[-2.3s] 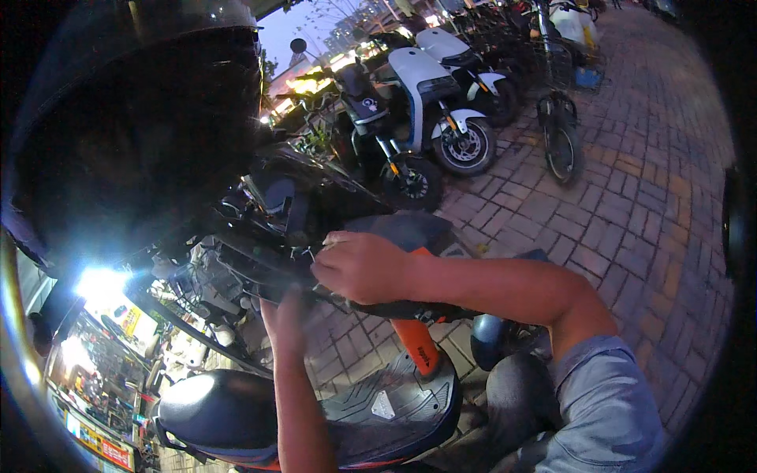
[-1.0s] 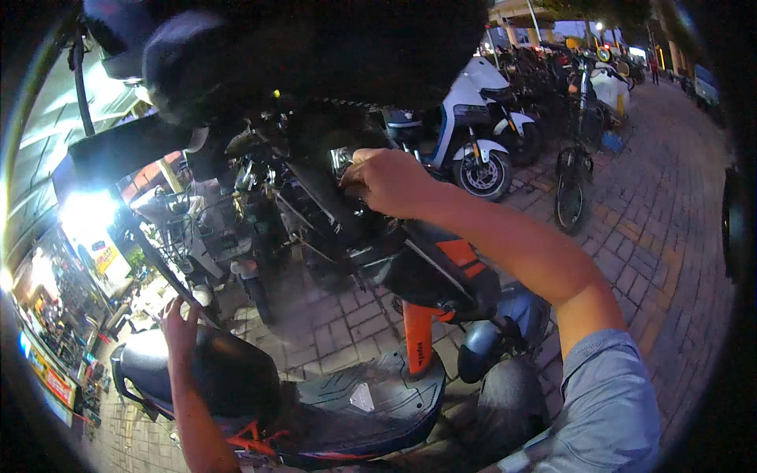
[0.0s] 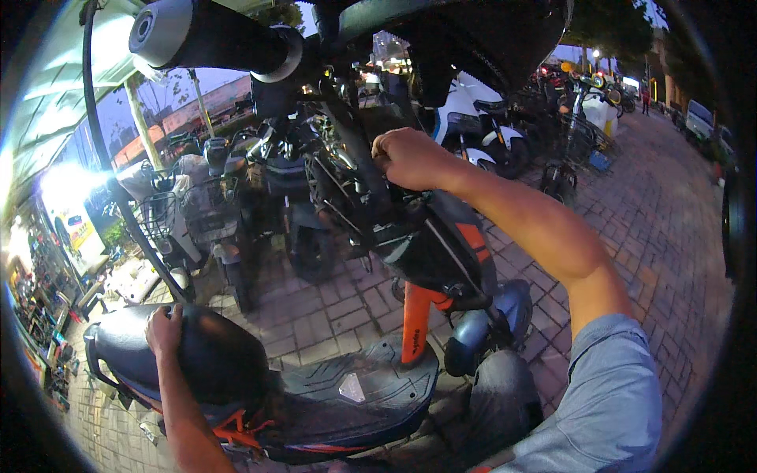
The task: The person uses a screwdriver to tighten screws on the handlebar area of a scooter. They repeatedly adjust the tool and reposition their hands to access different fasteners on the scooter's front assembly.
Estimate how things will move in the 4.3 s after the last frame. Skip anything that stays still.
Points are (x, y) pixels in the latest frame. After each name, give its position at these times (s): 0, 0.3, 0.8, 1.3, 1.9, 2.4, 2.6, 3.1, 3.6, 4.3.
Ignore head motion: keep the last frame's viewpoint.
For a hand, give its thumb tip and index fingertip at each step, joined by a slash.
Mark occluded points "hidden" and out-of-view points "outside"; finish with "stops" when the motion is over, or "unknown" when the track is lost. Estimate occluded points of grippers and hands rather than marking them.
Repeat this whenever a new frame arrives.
small metal hex key: (375, 158) (381, 158) (381, 159) (393, 193) (387, 193) (389, 197) (387, 199) (381, 191) (369, 166) (386, 196)
right hand: (382, 164)/(380, 159) (392, 170)/(388, 158) (387, 169)/(389, 161) (402, 202)/(402, 194) (399, 219)/(399, 211) (400, 226)/(397, 216) (401, 227)/(397, 216) (394, 204)/(392, 198) (379, 171)/(377, 166) (402, 215)/(398, 207)

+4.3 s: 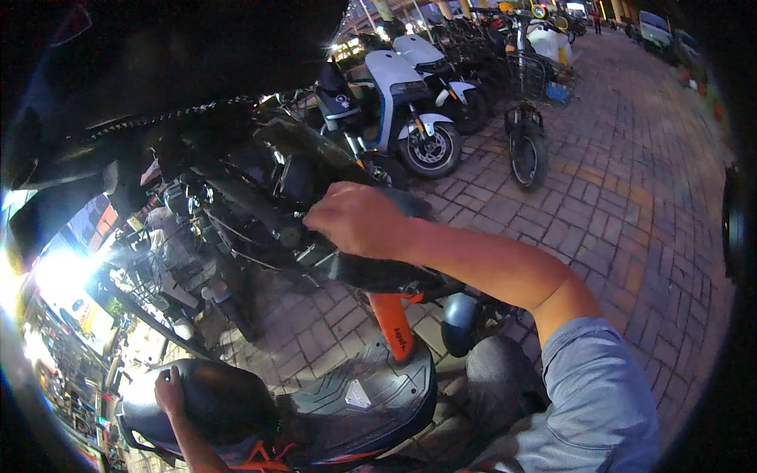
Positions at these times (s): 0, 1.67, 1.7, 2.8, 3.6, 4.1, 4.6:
small metal hex key: (300, 218) (285, 197) (280, 196) (300, 214) (294, 212) (297, 214) (301, 219)
right hand: (323, 232)/(317, 225) (297, 207)/(293, 198) (292, 202)/(288, 193) (325, 230)/(312, 224) (311, 219)/(302, 208) (320, 231)/(309, 221) (320, 227)/(314, 220)

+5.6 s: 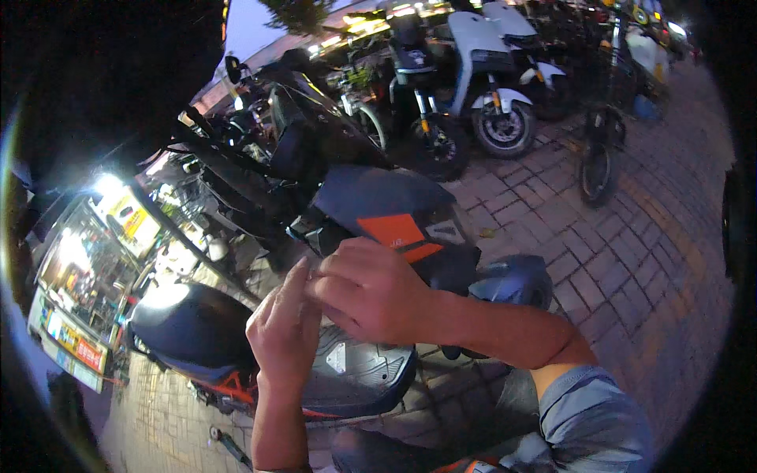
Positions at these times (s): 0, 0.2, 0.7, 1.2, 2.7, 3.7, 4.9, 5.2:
small metal hex key: (311, 273) (310, 261) (308, 248) (284, 214) (271, 215) (264, 212) (258, 188) (259, 191)
left hand: (313, 301)/(300, 262) (291, 277)/(284, 262) (306, 264)/(294, 256) (283, 234)/(281, 237) (269, 226)/(271, 244) (261, 220)/(259, 237) (247, 183)/(240, 179) (249, 191)/(240, 187)
right hand: (324, 307)/(312, 286) (334, 281)/(322, 254) (334, 238)/(323, 233) (296, 129)/(292, 97) (243, 108)/(240, 87) (251, 106)/(243, 86) (248, 103)/(244, 82) (247, 101)/(245, 79)

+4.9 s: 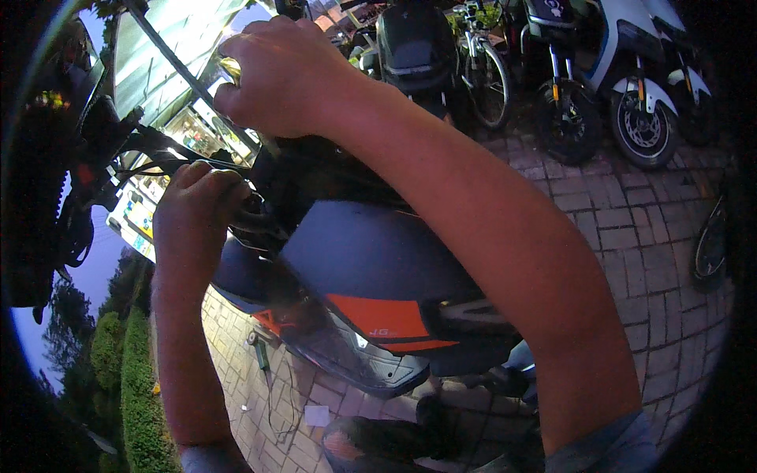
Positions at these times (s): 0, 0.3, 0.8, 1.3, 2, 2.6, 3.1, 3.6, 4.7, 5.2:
small metal hex key: (252, 195) (252, 199) (271, 222) (253, 193) (277, 222) (252, 188) (256, 193) (274, 220) (271, 217) (268, 215)
left hand: (235, 192)/(230, 185) (237, 202)/(231, 195) (263, 243)/(258, 245) (235, 197)/(233, 193) (270, 243)/(265, 243) (234, 193)/(228, 189) (240, 200)/(232, 192) (265, 241)/(261, 244) (258, 237)/(252, 239) (255, 237)/(250, 230)
right hand: (226, 94)/(234, 55) (225, 90)/(235, 51) (227, 95)/(235, 62) (226, 96)/(236, 62) (231, 96)/(244, 64) (223, 94)/(234, 60) (230, 95)/(243, 64) (229, 92)/(249, 66) stops

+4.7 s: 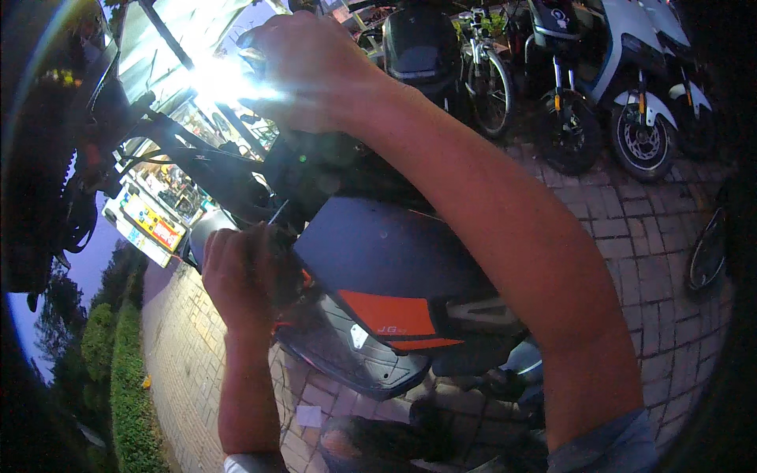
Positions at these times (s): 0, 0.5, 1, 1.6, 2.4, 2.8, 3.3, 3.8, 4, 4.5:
small metal hex key: (278, 213) (276, 210) (274, 207) (283, 217) (276, 206) (283, 218) (280, 214) (266, 196) (263, 185) (280, 213)
left hand: (264, 232)/(259, 233) (261, 231)/(257, 224) (253, 224)/(247, 220) (278, 238)/(275, 242) (260, 219)/(248, 217) (273, 241)/(270, 242) (275, 237)/(275, 238) (248, 197)/(243, 197) (248, 193)/(245, 191) (258, 230)/(249, 225)
right hand: (245, 87)/(264, 61) (242, 93)/(267, 58) (242, 90)/(253, 60) (241, 93)/(256, 56) (241, 87)/(258, 57) (238, 88)/(253, 56) (237, 92)/(252, 49) (239, 89)/(255, 54) (240, 88)/(255, 48) (238, 87)/(251, 54)

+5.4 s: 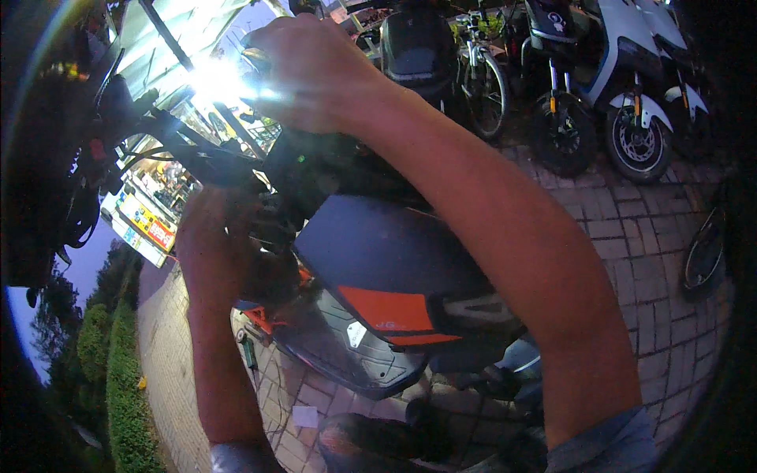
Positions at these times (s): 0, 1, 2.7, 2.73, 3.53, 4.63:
small metal hex key: (265, 196) (287, 217) (271, 184) (272, 186) (260, 184) (283, 215)
left hand: (249, 204)/(238, 203) (278, 239)/(276, 241) (253, 179)/(248, 171) (252, 181)/(248, 173) (236, 189)/(235, 178) (282, 238)/(275, 241)

